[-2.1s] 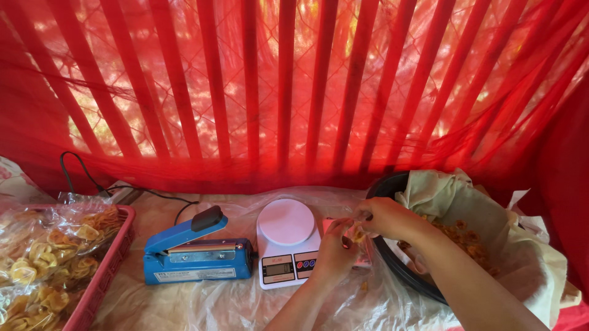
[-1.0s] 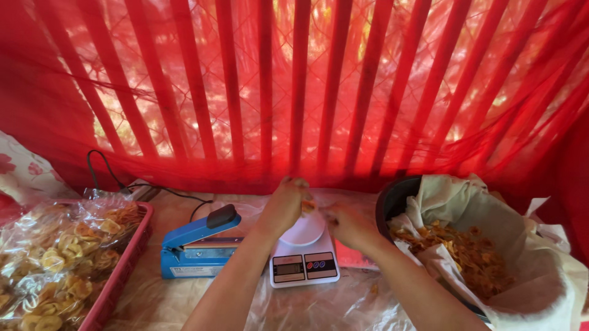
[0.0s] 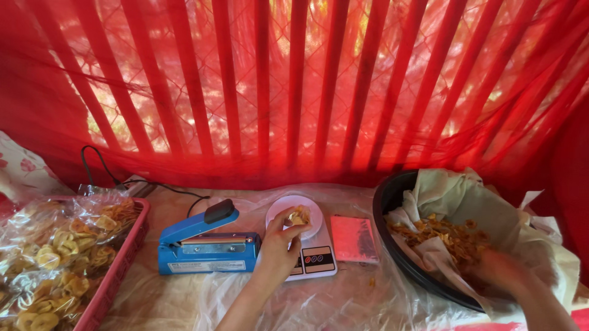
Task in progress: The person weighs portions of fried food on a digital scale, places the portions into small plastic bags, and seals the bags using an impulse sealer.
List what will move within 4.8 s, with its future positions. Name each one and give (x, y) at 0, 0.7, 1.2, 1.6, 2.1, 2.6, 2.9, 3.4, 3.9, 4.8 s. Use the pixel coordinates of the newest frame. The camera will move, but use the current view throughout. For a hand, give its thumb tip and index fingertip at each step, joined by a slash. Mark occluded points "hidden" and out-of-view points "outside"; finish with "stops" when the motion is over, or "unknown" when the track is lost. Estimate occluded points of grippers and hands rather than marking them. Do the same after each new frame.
small clear plastic bag of chips: (296, 219) (305, 219) (305, 217) (315, 214) (311, 206) (293, 211) (292, 222) stops
cream cloth liner: (492, 233) (492, 233) (492, 233) (492, 233) (492, 233) (492, 233) (492, 233) (492, 233) (492, 233) (506, 241)
handful of fried chips: hidden (481, 253) (414, 227) (320, 193) (312, 206) hidden hidden hidden hidden hidden
left hand: (298, 238)/(309, 226) (306, 225)/(302, 217) (303, 212)/(306, 200) (308, 210)/(309, 193) (302, 205)/(307, 188) (282, 219)/(293, 201) (286, 258)/(296, 244) (321, 308)/(329, 296) (318, 313)/(328, 300) (408, 215)/(408, 200)
right hand: (468, 266)/(468, 264) (486, 259)/(477, 249) (424, 227)/(414, 218) (322, 197)/(318, 190) (322, 201)/(319, 196) (318, 214)/(306, 207) (354, 233)/(345, 226) (378, 290)/(369, 266) (461, 291)/(459, 276) (437, 301)/(437, 274)

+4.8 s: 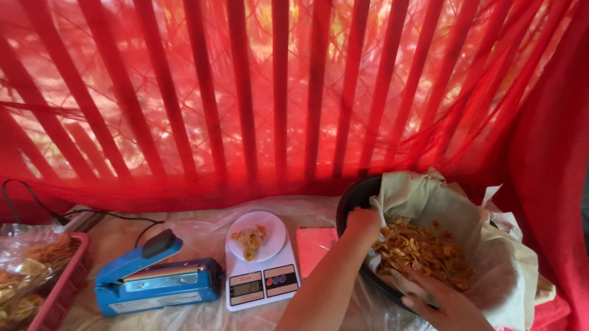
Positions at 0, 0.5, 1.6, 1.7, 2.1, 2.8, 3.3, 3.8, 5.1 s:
small clear plastic bag of chips: (250, 241) (250, 241) (250, 241) (250, 241) (250, 241) (250, 241) (250, 241) (259, 244) (282, 255)
cream cloth liner: (453, 239) (455, 239) (449, 238) (448, 240) (454, 247) (422, 236) stops
pile of fried chips: (421, 252) (428, 252) (450, 240) (446, 235) (415, 250) stops
left hand: (374, 215)/(372, 200) (397, 208)/(401, 202) (342, 171)/(344, 168) (343, 172)/(344, 174) (392, 257)/(392, 240) (320, 321)/(322, 315) (215, 294)/(223, 272) (238, 258)/(241, 243) (283, 254)/(281, 243)
right hand: (406, 301)/(404, 272) (424, 299)/(410, 285) (476, 274)/(480, 276) (471, 268)/(472, 268) (374, 282)/(375, 274) (375, 317)/(369, 304) (287, 253)/(275, 242) (286, 241)/(287, 238) (292, 252)/(291, 242)

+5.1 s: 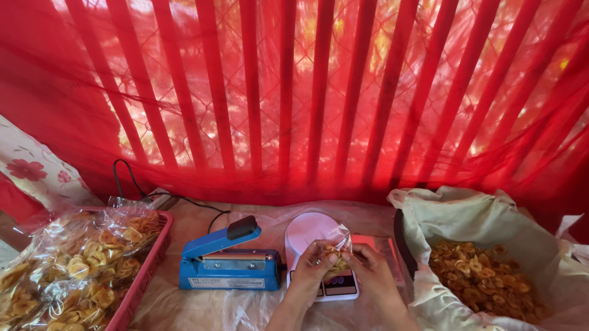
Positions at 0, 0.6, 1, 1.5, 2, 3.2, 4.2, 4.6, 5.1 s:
small clear plastic bag of chips: (336, 257) (341, 259) (335, 260) (339, 268) (342, 266) (333, 264) (338, 274) (337, 278) (314, 258)
left hand: (337, 256)/(335, 245) (337, 255)/(340, 248) (317, 242)/(333, 237) (325, 247)/(342, 253) (325, 249)/(341, 251) (315, 244)/(325, 246) (322, 248)/(334, 248) (320, 248)/(329, 251) (275, 248)/(284, 249)
right hand: (345, 256)/(344, 246) (354, 255)/(352, 248) (357, 253)/(354, 250) (357, 256)/(354, 253) (361, 255)/(356, 255) (353, 263)/(348, 254) (360, 257)/(357, 256) (357, 262)/(351, 259) (327, 235)/(323, 238)

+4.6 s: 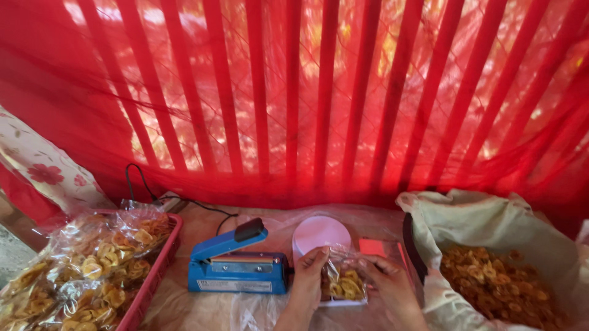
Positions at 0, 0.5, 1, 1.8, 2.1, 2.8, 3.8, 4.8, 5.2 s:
small clear plastic bag of chips: (343, 279) (321, 258) (254, 254) (251, 252) (252, 250) (244, 243) (248, 239) stops
blue impulse sealer arm with black handle: (229, 241) (229, 241) (229, 241) (229, 241) (229, 241) (235, 240) stops
left hand: (326, 248)/(336, 252) (282, 247)/(291, 249) (233, 280)/(237, 267) (245, 266)/(237, 258) (250, 265)/(236, 257) (256, 264)/(233, 257) (252, 266)/(225, 257) stops
right hand: (364, 263)/(358, 259) (333, 235)/(329, 238) (264, 244)/(261, 240) (274, 269)/(257, 260) (277, 268)/(265, 259) (264, 245)/(258, 230) (273, 250)/(267, 238) stops

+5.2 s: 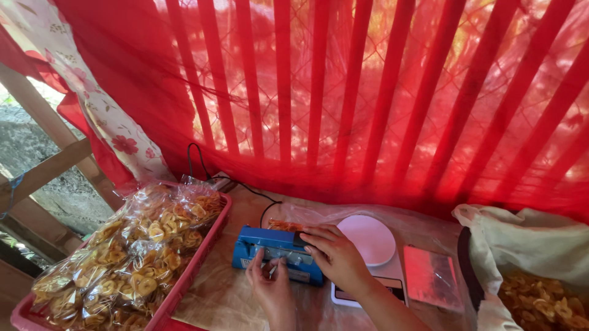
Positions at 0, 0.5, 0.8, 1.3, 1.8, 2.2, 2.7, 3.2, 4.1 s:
small clear plastic bag of chips: (283, 231) (280, 244) (281, 233) (282, 233) (284, 232) (283, 234) (283, 234) (281, 245) (365, 291)
left hand: (283, 261)/(262, 250) (284, 258)/(263, 247) (285, 256)/(266, 248) (280, 258)/(261, 255) (268, 260)/(271, 259) (275, 255)/(277, 257) (277, 254)/(281, 258) (276, 253)/(280, 256) (349, 277)/(352, 264)
right hand: (307, 250)/(302, 235) (293, 236)/(285, 221) (304, 247)/(293, 231) (306, 254)/(298, 238) (307, 253)/(299, 237) (305, 254)/(298, 238) (306, 257)/(298, 240) (293, 235)/(287, 214) (375, 285)/(361, 274)

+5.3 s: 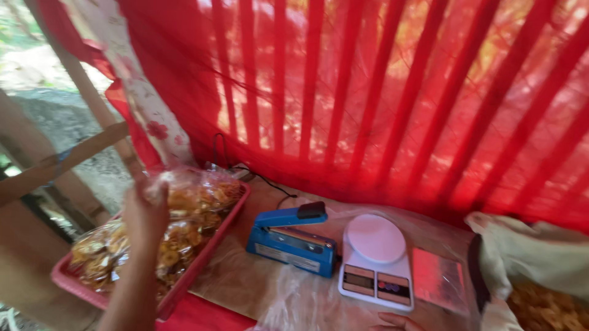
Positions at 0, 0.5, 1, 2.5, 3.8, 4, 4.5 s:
pile of fried chips: (549, 308) (549, 308) outside (542, 322) (545, 321) (542, 320) (555, 330)
left hand: (165, 190)/(152, 187) (193, 205)/(165, 189) outside outside outside outside outside
right hand: (386, 313)/(372, 304) outside outside/(536, 320) (562, 329)/(563, 322) outside outside/(569, 327) outside/(574, 318)

